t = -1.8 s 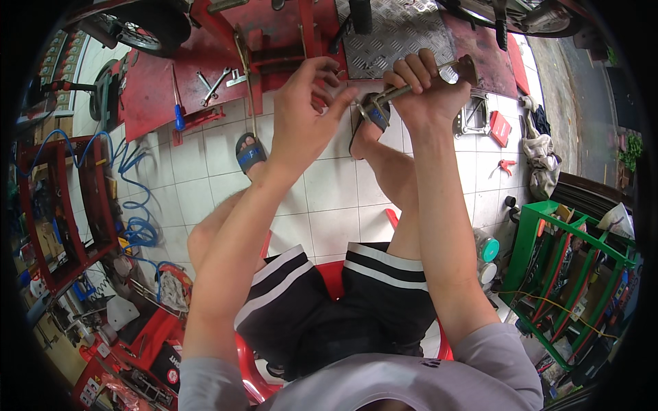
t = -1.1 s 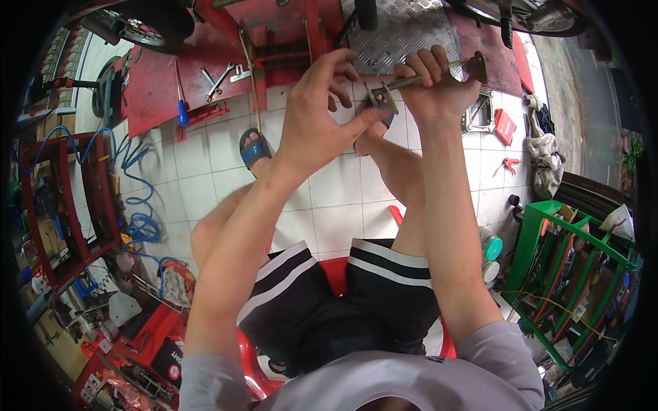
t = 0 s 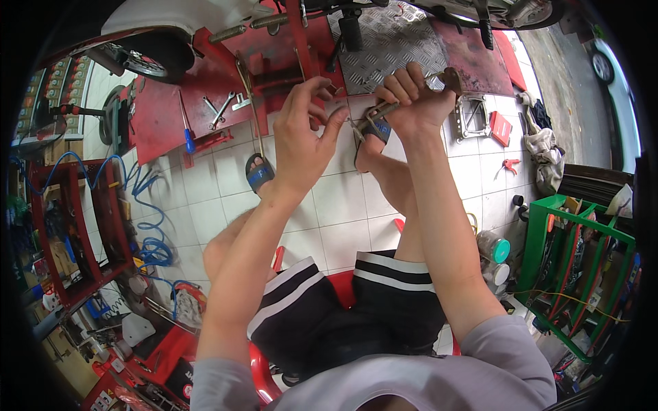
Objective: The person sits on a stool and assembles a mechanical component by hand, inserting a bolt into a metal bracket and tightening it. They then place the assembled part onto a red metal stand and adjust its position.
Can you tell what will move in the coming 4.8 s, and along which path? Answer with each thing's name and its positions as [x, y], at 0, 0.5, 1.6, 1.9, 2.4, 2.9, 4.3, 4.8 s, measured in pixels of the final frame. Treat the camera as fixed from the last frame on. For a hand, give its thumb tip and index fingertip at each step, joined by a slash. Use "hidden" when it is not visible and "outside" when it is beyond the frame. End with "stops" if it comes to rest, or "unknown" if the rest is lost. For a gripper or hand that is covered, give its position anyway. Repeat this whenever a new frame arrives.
brass-colored metal bracket: [409, 96] [411, 92] [381, 104] [375, 106] [375, 107] [373, 107] [372, 109] [384, 99]
bolt with round flat head: [345, 123] [352, 116] [357, 153] [352, 157] [352, 160] [350, 160] [349, 157] [355, 146]
left hand: [355, 121]/[328, 82] [361, 125]/[343, 91] [363, 142]/[355, 129] [359, 141]/[355, 132] [360, 147]/[359, 132] [355, 145]/[353, 132] [349, 137]/[351, 129] [393, 322]/[374, 309]
right hand: [446, 72]/[423, 88] [450, 69]/[423, 87] [398, 54]/[383, 89] [387, 55]/[375, 91] [384, 56]/[374, 93] [383, 57]/[373, 94] [382, 55]/[370, 90] [398, 52]/[384, 84]

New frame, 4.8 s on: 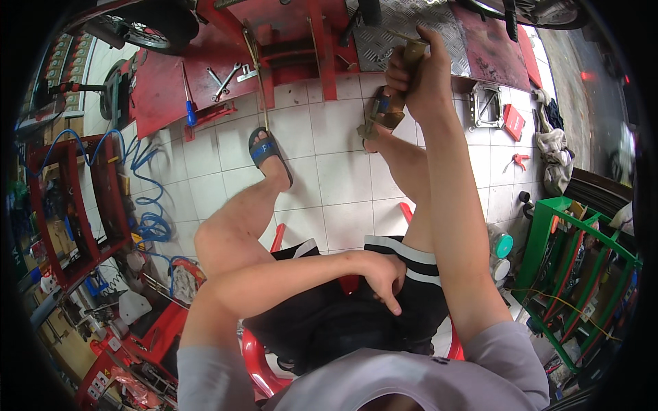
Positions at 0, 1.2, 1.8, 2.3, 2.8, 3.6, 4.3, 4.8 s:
brass-colored metal bracket: [403, 76] [401, 81] [381, 85] [373, 87] stops
bolt with round flat head: [368, 123] [375, 115] [357, 138] [358, 142] [359, 145] [357, 142] stops
left hand: [395, 312]/[376, 298] [384, 162]/[366, 159] [361, 125]/[353, 117] [360, 126]/[361, 117] [349, 130]/[350, 121] [351, 126]/[352, 120] [354, 129]/[351, 121] [355, 124]/[358, 118]
right hand: [422, 29]/[404, 60] [415, 30]/[398, 59] [389, 35]/[376, 65] [374, 39]/[370, 71] [366, 44]/[358, 74] [362, 47]/[356, 73] [367, 47]/[364, 69] [370, 43]/[365, 74]

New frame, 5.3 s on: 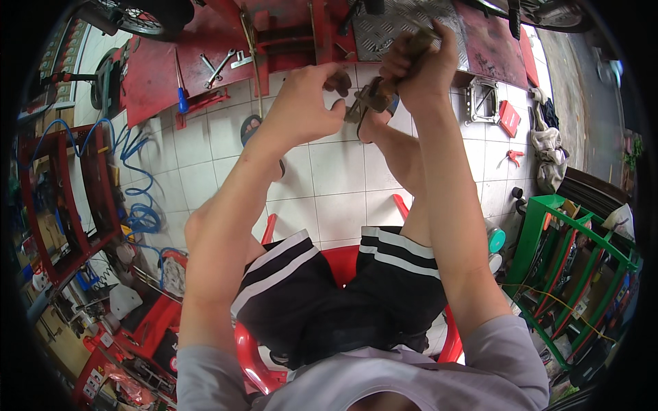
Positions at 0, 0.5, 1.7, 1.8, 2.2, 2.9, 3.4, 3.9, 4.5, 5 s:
brass-colored metal bracket: [401, 67] [419, 61] stops
bolt with round flat head: [356, 108] [352, 86] stops
left hand: [346, 99]/[349, 85] [361, 88]/[354, 78] [362, 83]/[364, 81] [364, 87]/[362, 79] [361, 89]/[356, 86] [358, 90]/[356, 81] [364, 96]/[356, 83] [360, 84]/[360, 74] [354, 86]/[354, 75] [360, 92]/[353, 77]
right hand: [434, 23]/[405, 46] [466, 43]/[431, 48] [465, 40]/[433, 49] [465, 39]/[431, 48] stops

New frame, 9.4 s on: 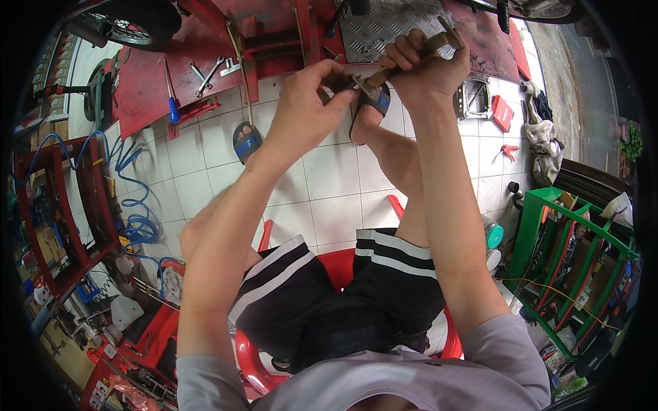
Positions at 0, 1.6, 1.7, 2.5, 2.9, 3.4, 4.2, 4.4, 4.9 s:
brass-colored metal bracket: [409, 59] [408, 58] [408, 59] [410, 58] [410, 58] [410, 58] [421, 60] [433, 64] [410, 65]
bolt with round flat head: [335, 90] [337, 91] [338, 91] [334, 88] [333, 89] [333, 89] [368, 113] [367, 99] [355, 113]
left hand: [350, 85]/[349, 77] [353, 91]/[349, 82] [354, 86]/[350, 76] [350, 90]/[348, 83] [349, 89]/[345, 79] [350, 88]/[345, 82] [367, 100]/[371, 125] [377, 102]/[376, 99] [366, 105]/[370, 108]
right hand: [456, 35]/[418, 43] [457, 35]/[420, 47] [458, 35]/[420, 46] [459, 37]/[421, 45] [460, 37]/[421, 46] [459, 37]/[421, 45] [459, 28]/[440, 54] [473, 33]/[445, 51] [459, 23]/[430, 39]

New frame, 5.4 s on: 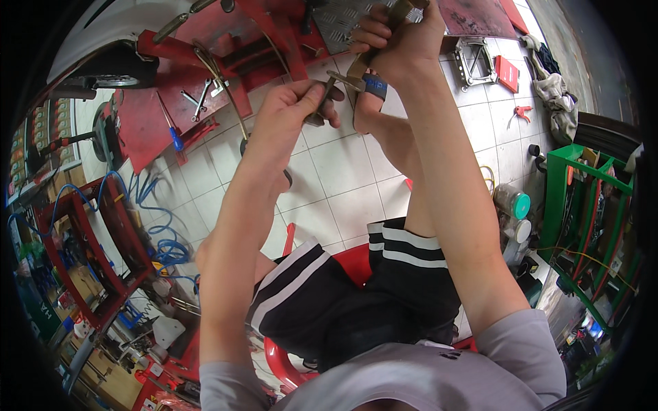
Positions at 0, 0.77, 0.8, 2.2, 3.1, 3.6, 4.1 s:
brass-colored metal bracket: [378, 41] [384, 36] [386, 36] [407, 23] [244, 171] [200, 97] [200, 84]
left hand: [326, 90]/[339, 94] [324, 88]/[339, 92] [325, 89]/[340, 94] [391, 38]/[399, 40] [238, 177]/[228, 178] [188, 108]/[192, 107] [230, 91]/[250, 93]
right hand: outside/[388, 16] outside/[394, 14] outside/[397, 14] [442, 1]/[415, 4] outside outside [400, 4]/[382, 6]

